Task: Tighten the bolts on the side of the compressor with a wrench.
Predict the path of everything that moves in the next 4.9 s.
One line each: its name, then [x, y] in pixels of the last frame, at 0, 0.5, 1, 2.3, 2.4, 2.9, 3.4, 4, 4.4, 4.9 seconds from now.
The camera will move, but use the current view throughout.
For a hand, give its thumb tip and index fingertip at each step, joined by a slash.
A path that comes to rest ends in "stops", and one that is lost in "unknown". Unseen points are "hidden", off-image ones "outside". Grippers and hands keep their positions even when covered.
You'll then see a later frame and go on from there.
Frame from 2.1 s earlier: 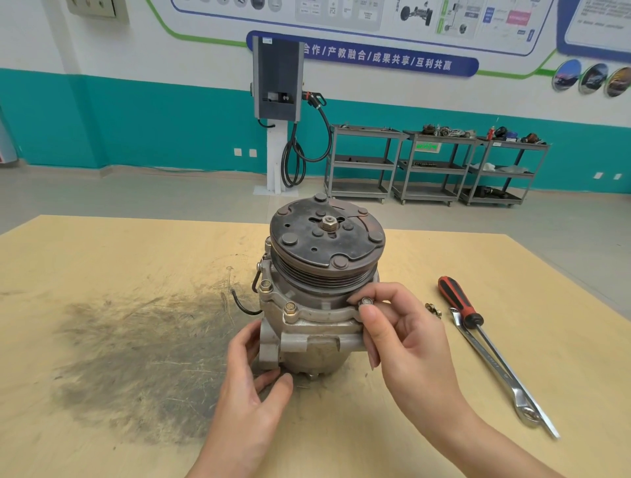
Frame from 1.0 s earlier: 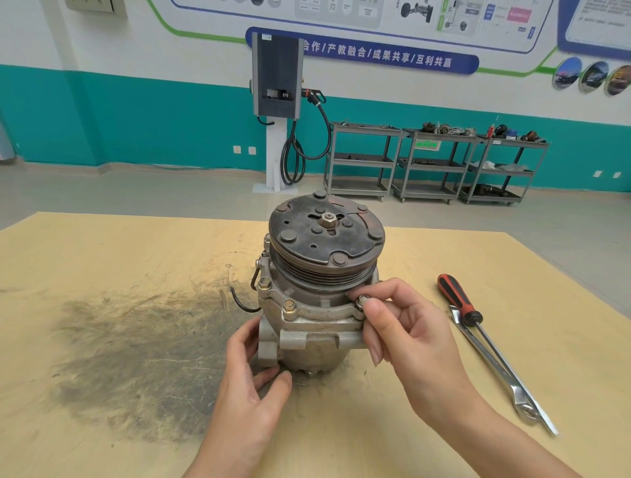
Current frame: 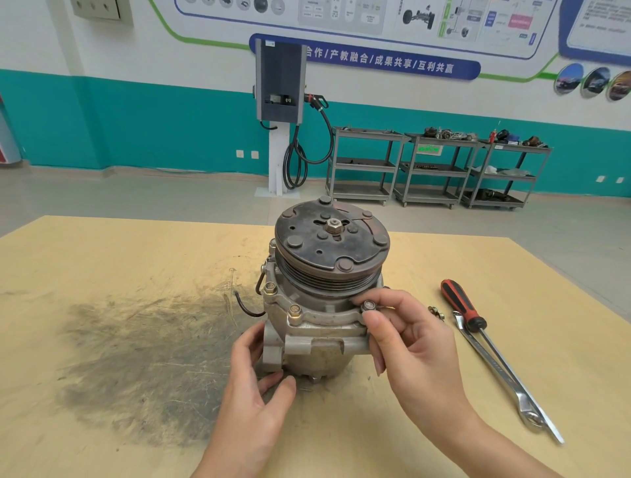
right hand: [365, 311]/[355, 302] [364, 316]/[365, 305] [367, 313]/[364, 306] [367, 311]/[365, 316] [363, 311]/[375, 320] [364, 309]/[360, 312] [359, 310]/[376, 320] [357, 311]/[375, 319] [361, 312]/[362, 314] [355, 310]/[377, 320]

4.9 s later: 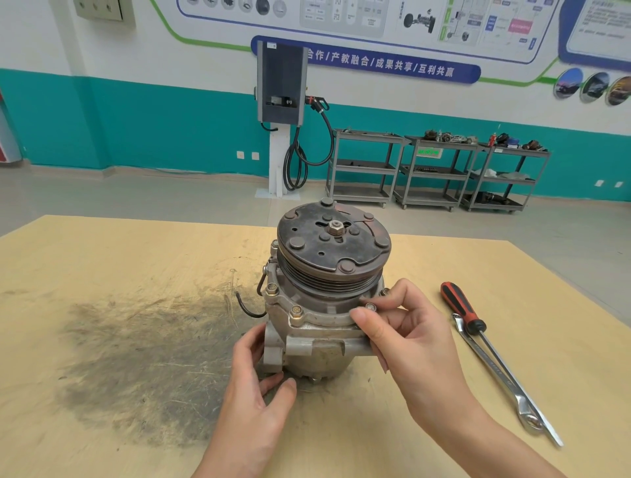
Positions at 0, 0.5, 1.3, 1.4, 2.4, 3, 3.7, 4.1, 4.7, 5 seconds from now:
right hand: [356, 311]/[378, 321] [361, 309]/[363, 316] [360, 310]/[368, 318] [360, 310]/[369, 318] [362, 310]/[366, 314] [359, 310]/[372, 322] [360, 311]/[363, 319] [354, 309]/[368, 320] [355, 310]/[370, 319] [425, 282]/[433, 265]

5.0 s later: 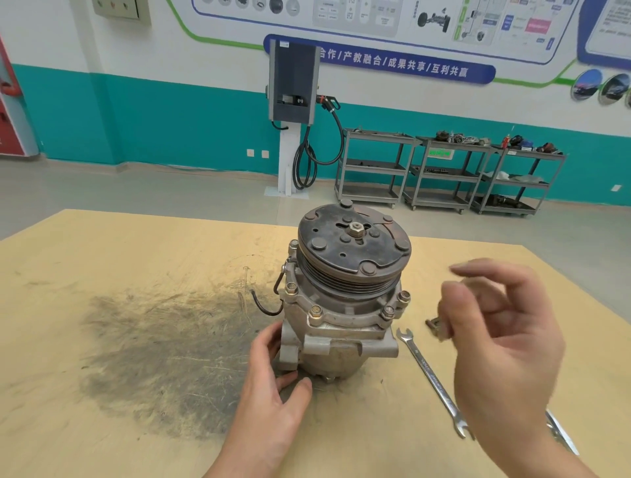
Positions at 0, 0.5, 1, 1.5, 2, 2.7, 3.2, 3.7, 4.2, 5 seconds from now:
silver double open-end wrench: [434, 382] [434, 382] [434, 382] [434, 382] [434, 382] [477, 286] [431, 245] [413, 249] [411, 252] [464, 248]
left hand: [303, 375]/[292, 323] [302, 375]/[291, 324] [304, 376]/[288, 323] [298, 381]/[259, 321] [420, 230]/[424, 157] [402, 229]/[406, 207] [407, 229]/[407, 201] [408, 228]/[406, 202] [419, 236]/[408, 205] [426, 263]/[430, 223]
right hand: [450, 286]/[457, 270] [339, 286]/[392, 214] [343, 284]/[383, 221] [352, 284]/[385, 217] [426, 329]/[436, 341] [456, 283]/[456, 293] [415, 231]/[411, 252] [393, 232]/[396, 252] [391, 236]/[379, 248] [438, 250]/[425, 273]

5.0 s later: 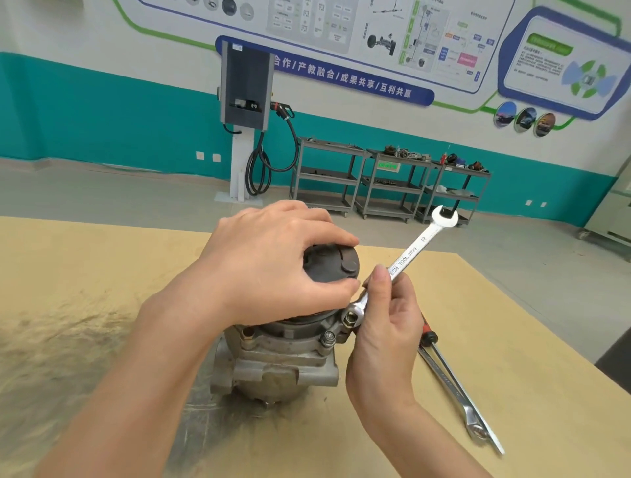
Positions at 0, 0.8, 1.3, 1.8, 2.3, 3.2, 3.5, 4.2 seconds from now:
silver double open-end wrench: [400, 264] [389, 298] [381, 278] [382, 287] [459, 308] [358, 277] [380, 291] [397, 284]
silver housing bolt: [328, 337] [328, 337] [328, 337] [332, 324] stops
brass-colored housing bolt: [351, 318] [341, 309] stops
left hand: [364, 280]/[370, 237] [354, 278]/[348, 226] stops
right hand: [378, 264]/[366, 288] [406, 262]/[391, 283] [397, 246]/[383, 265] [398, 252]/[383, 279] [493, 282]/[454, 309] [363, 241]/[357, 265] [400, 261]/[384, 285] [419, 258]/[390, 282]

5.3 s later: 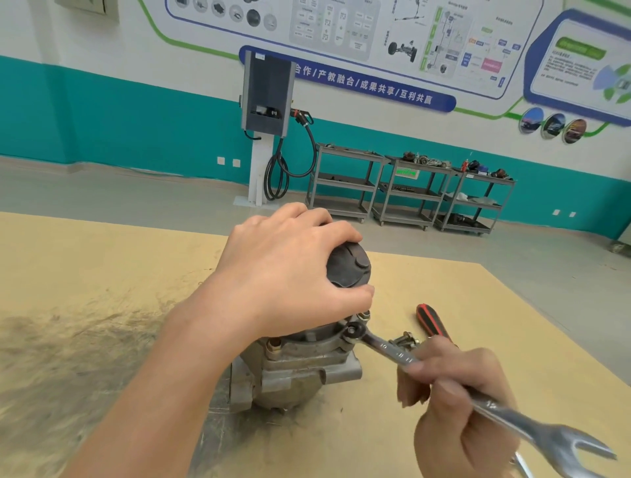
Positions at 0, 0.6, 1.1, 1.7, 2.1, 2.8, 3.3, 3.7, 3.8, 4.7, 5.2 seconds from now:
gray metal compressor with black pulley: [301, 322] [300, 323] [300, 323] [300, 323] [298, 324] [299, 323] [298, 323] [299, 323] [297, 322] [268, 344] [270, 341]
silver double open-end wrench: [458, 389] [405, 283] [369, 282] [457, 363] [466, 318] [382, 291] [385, 299] [505, 372] [530, 329] [365, 437] [365, 437]
silver housing bolt: [352, 331] [351, 335] [353, 334] [348, 331] [347, 332] [353, 334] [354, 335] [300, 375] stops
left hand: [382, 280]/[371, 230] [383, 281]/[369, 228] [383, 278]/[370, 229] [381, 280]/[368, 232] [384, 280]/[370, 226] [382, 277]/[371, 222] [384, 279]/[370, 222] [381, 279]/[368, 225] [380, 279]/[367, 225] [325, 319]/[322, 245] [294, 343]/[300, 252]
right hand: [446, 352]/[412, 355] [422, 252]/[401, 285] [368, 247]/[338, 257] [440, 277]/[409, 311] [520, 243]/[468, 277] [394, 261]/[389, 289] [402, 272]/[388, 300] [500, 336]/[455, 371] [526, 307]/[492, 339] [354, 339]/[335, 328] [319, 322]/[285, 326]

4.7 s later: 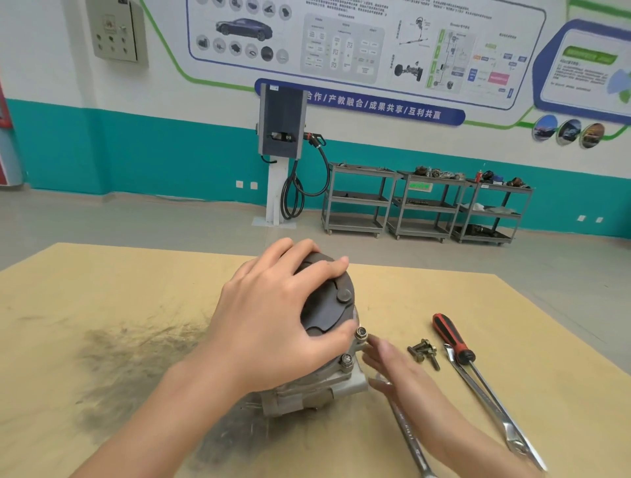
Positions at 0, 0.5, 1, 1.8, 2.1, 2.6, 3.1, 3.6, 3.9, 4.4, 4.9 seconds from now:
gray metal compressor with black pulley: [311, 340] [307, 342] [299, 347] [296, 353] [296, 351] [255, 351] [247, 341] [224, 353] [206, 364] [200, 367] [199, 368]
left hand: [354, 319]/[347, 263] [331, 336]/[331, 269] [323, 345]/[318, 273] [318, 363]/[315, 284] [311, 360]/[310, 284] [211, 337]/[201, 274] [194, 304]/[191, 261] [154, 327]/[150, 281] [113, 355]/[111, 313] [100, 361]/[100, 323] [96, 361]/[102, 330]
right hand: [376, 341]/[359, 334] [344, 329]/[315, 334] [340, 330]/[315, 329] [341, 337]/[316, 336] [341, 339]/[318, 338] [323, 316]/[298, 323] [312, 307]/[291, 320] [307, 304]/[293, 327] [294, 298]/[281, 330] [288, 297]/[274, 322] [283, 298]/[270, 329]

